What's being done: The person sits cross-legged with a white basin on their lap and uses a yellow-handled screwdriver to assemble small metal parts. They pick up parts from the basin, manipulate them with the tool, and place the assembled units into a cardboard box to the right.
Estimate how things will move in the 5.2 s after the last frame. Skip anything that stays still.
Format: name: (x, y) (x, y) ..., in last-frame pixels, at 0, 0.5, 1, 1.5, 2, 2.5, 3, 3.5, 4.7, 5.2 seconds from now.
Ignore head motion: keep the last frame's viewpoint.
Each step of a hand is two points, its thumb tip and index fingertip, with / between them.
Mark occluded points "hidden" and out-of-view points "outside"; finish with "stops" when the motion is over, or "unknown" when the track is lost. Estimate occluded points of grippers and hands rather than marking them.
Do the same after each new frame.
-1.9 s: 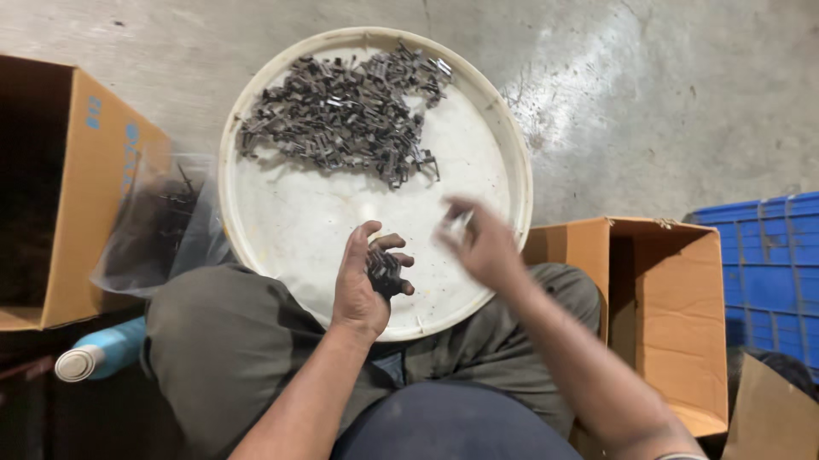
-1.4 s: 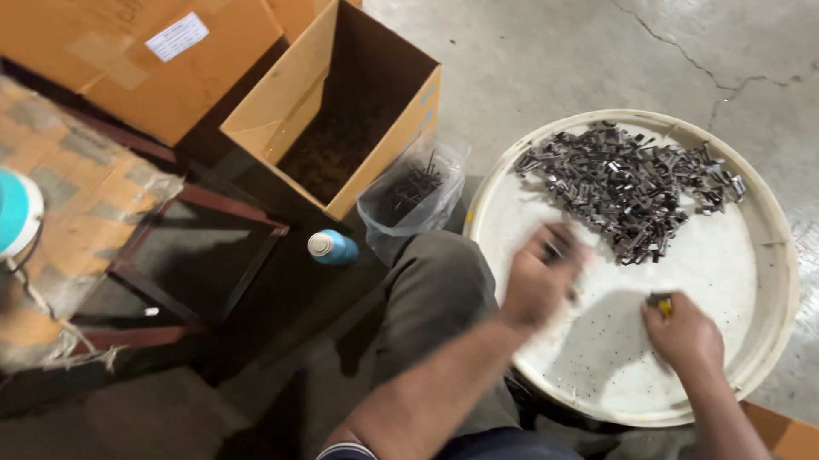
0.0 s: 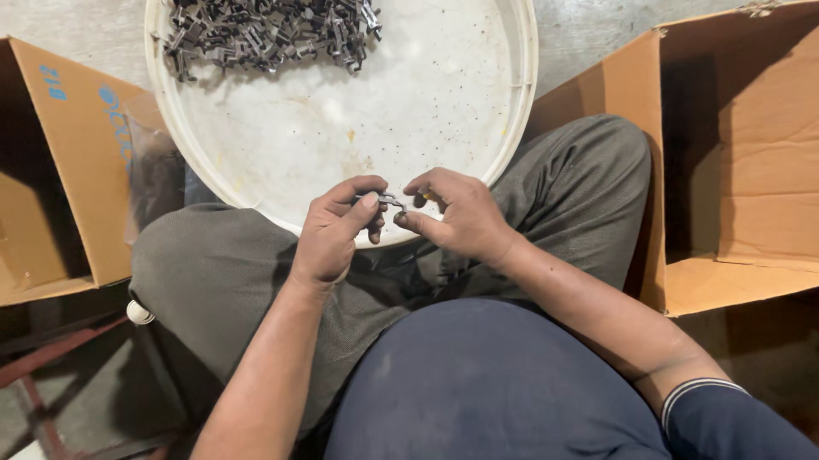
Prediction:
yellow-handled tool: (429, 194) (456, 201) (457, 204) (458, 201) (460, 199) (459, 197) (460, 198) hidden (458, 200) (458, 200)
left hand: (376, 199)/(388, 188) (384, 209)/(391, 200) (388, 209)/(394, 202) (385, 202)/(390, 204) stops
right hand: (403, 219)/(409, 192) (392, 220)/(423, 208) (390, 220)/(428, 215) (396, 209)/(428, 196) (396, 212)/(431, 206) (396, 211)/(432, 204) (395, 211)/(432, 208) (395, 211)/(424, 197) (391, 218)/(431, 212) (391, 216)/(434, 212)

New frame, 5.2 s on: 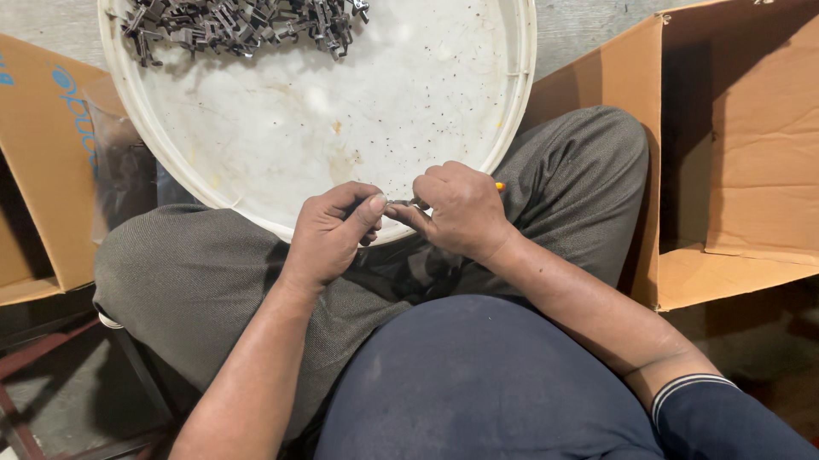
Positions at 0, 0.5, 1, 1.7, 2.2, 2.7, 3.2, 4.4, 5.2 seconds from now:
yellow-handled tool: (458, 194) (430, 199) (417, 195) (449, 203) (452, 207) (421, 196) (466, 201) (445, 193) (439, 193)
handful of small dark parts: (390, 207) (378, 205) (373, 211) (377, 216) (379, 216) (370, 200) (409, 166) (420, 220) (390, 206)
left hand: (381, 201)/(387, 205) (364, 190)/(376, 204) (364, 188)/(368, 203) (374, 190)/(374, 207) (378, 191)/(379, 208) (369, 191)/(362, 179) (401, 297)/(388, 232) (424, 219)/(419, 201) (394, 178)/(400, 192)
right hand: (388, 210)/(433, 207) (395, 210)/(405, 194) (389, 229)/(406, 195) (384, 224)/(412, 209) (388, 221)/(419, 217) (396, 208)/(401, 207) (429, 176)/(429, 181) (419, 195)/(419, 202) (404, 228)/(415, 195)

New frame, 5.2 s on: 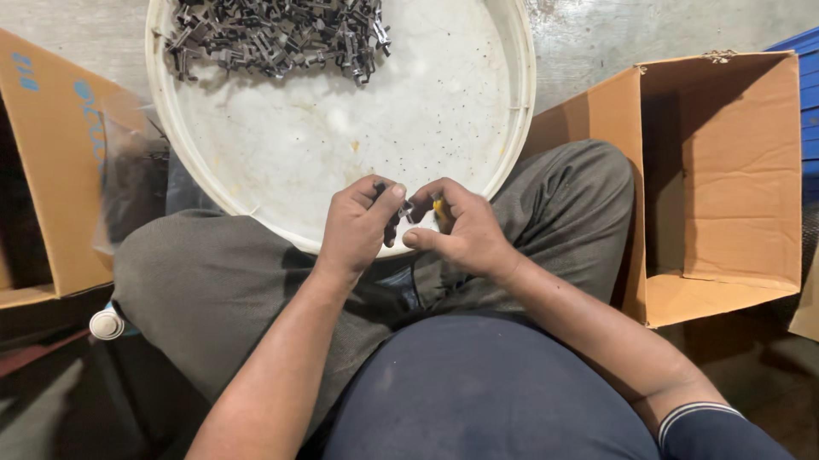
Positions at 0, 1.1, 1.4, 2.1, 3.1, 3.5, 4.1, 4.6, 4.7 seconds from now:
right hand: (406, 236)/(417, 207) (398, 247)/(418, 204) (419, 216)/(408, 193) (418, 221)/(410, 204) (424, 220)/(415, 207) (419, 216)/(418, 215) (415, 236)/(423, 204) (402, 248)/(439, 224) (401, 249)/(440, 224)

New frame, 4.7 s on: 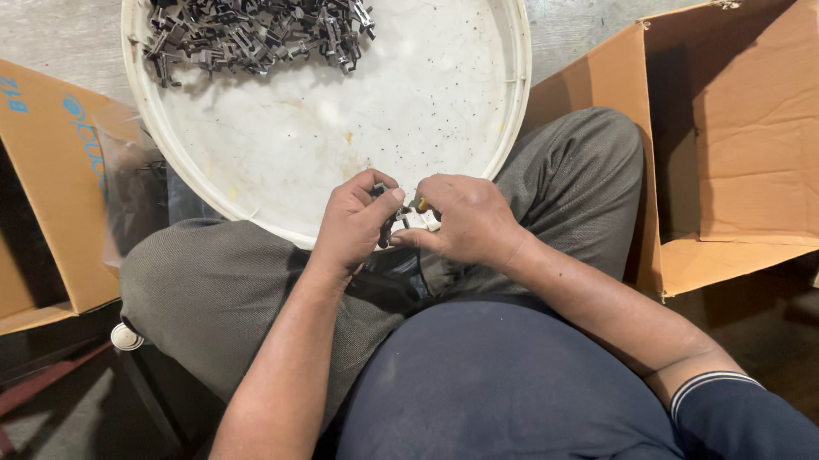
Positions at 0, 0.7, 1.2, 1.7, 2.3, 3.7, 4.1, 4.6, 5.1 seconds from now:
yellow-handled tool: (422, 204) (427, 207) (425, 209) (423, 208) (419, 215) (422, 219) (423, 231) (429, 239) (443, 225)
handful of small dark parts: (390, 218) (392, 218) (391, 217) (391, 219) (387, 224) (397, 229) (400, 238) (405, 239) (401, 234)
left hand: (400, 190)/(399, 196) (400, 192)/(400, 196) (399, 195)/(399, 199) (399, 194)/(398, 199) (396, 193)/(396, 198) (389, 215)/(396, 214) (398, 219)/(402, 220) (400, 218)/(404, 221) (390, 212)/(395, 210)
right hand: (397, 240)/(435, 211) (398, 237)/(435, 210) (396, 238)/(433, 213) (396, 238)/(432, 212) (397, 242)/(420, 219) (403, 265)/(430, 230) (403, 272)/(436, 238) (403, 270)/(428, 242) (409, 255)/(418, 211)

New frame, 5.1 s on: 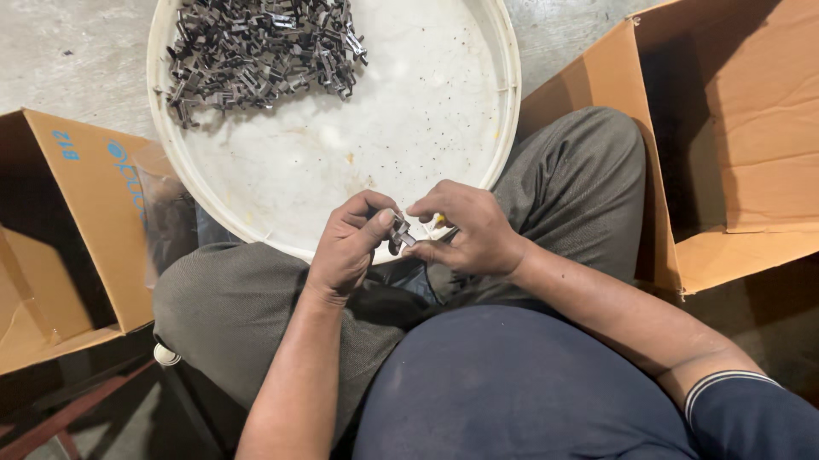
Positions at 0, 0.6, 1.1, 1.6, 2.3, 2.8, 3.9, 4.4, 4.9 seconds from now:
yellow-handled tool: (439, 221) (436, 201) (429, 206) (429, 208) (430, 204) hidden outside (385, 164) (376, 140)
handful of small dark parts: (401, 234) (400, 225) (407, 214) (408, 217) (405, 216) (357, 222) (316, 204) (335, 195) hidden
small cluster of dark metal parts: hidden hidden hidden hidden hidden hidden outside (370, 158) (363, 140)
left hand: (389, 213)/(396, 211) (393, 211)/(403, 211) (393, 209)/(407, 212) (394, 212)/(407, 217) (390, 210)/(402, 217) (343, 190)/(359, 192) (324, 186)/(331, 185) (338, 170)/(339, 166) (347, 147)/(348, 153)
right hand: (408, 253)/(413, 210) (400, 228)/(419, 199) (400, 227)/(441, 216) (401, 229)/(441, 217) (399, 230)/(431, 208) (359, 236)/(358, 204) (323, 12)/outside (397, 167)/(374, 143) (380, 154)/(356, 127)

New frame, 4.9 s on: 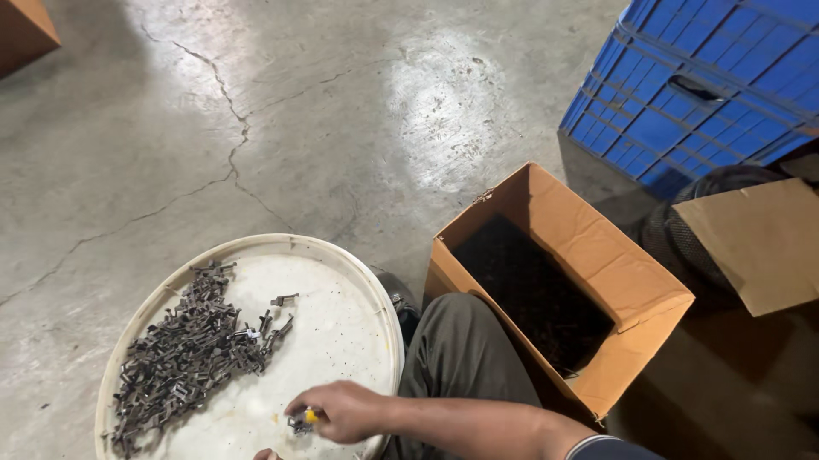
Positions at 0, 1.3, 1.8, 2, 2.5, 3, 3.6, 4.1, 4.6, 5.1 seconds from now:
yellow-handled tool: (312, 414) outside outside outside outside (324, 456) (324, 455) outside outside (322, 455)
small cluster of dark metal parts: (301, 422) (276, 445) stops
left hand: (294, 428)/(298, 431) outside outside outside outside outside outside outside outside outside
right hand: (318, 425)/(294, 412) outside outside outside outside outside outside outside outside outside/(329, 458)

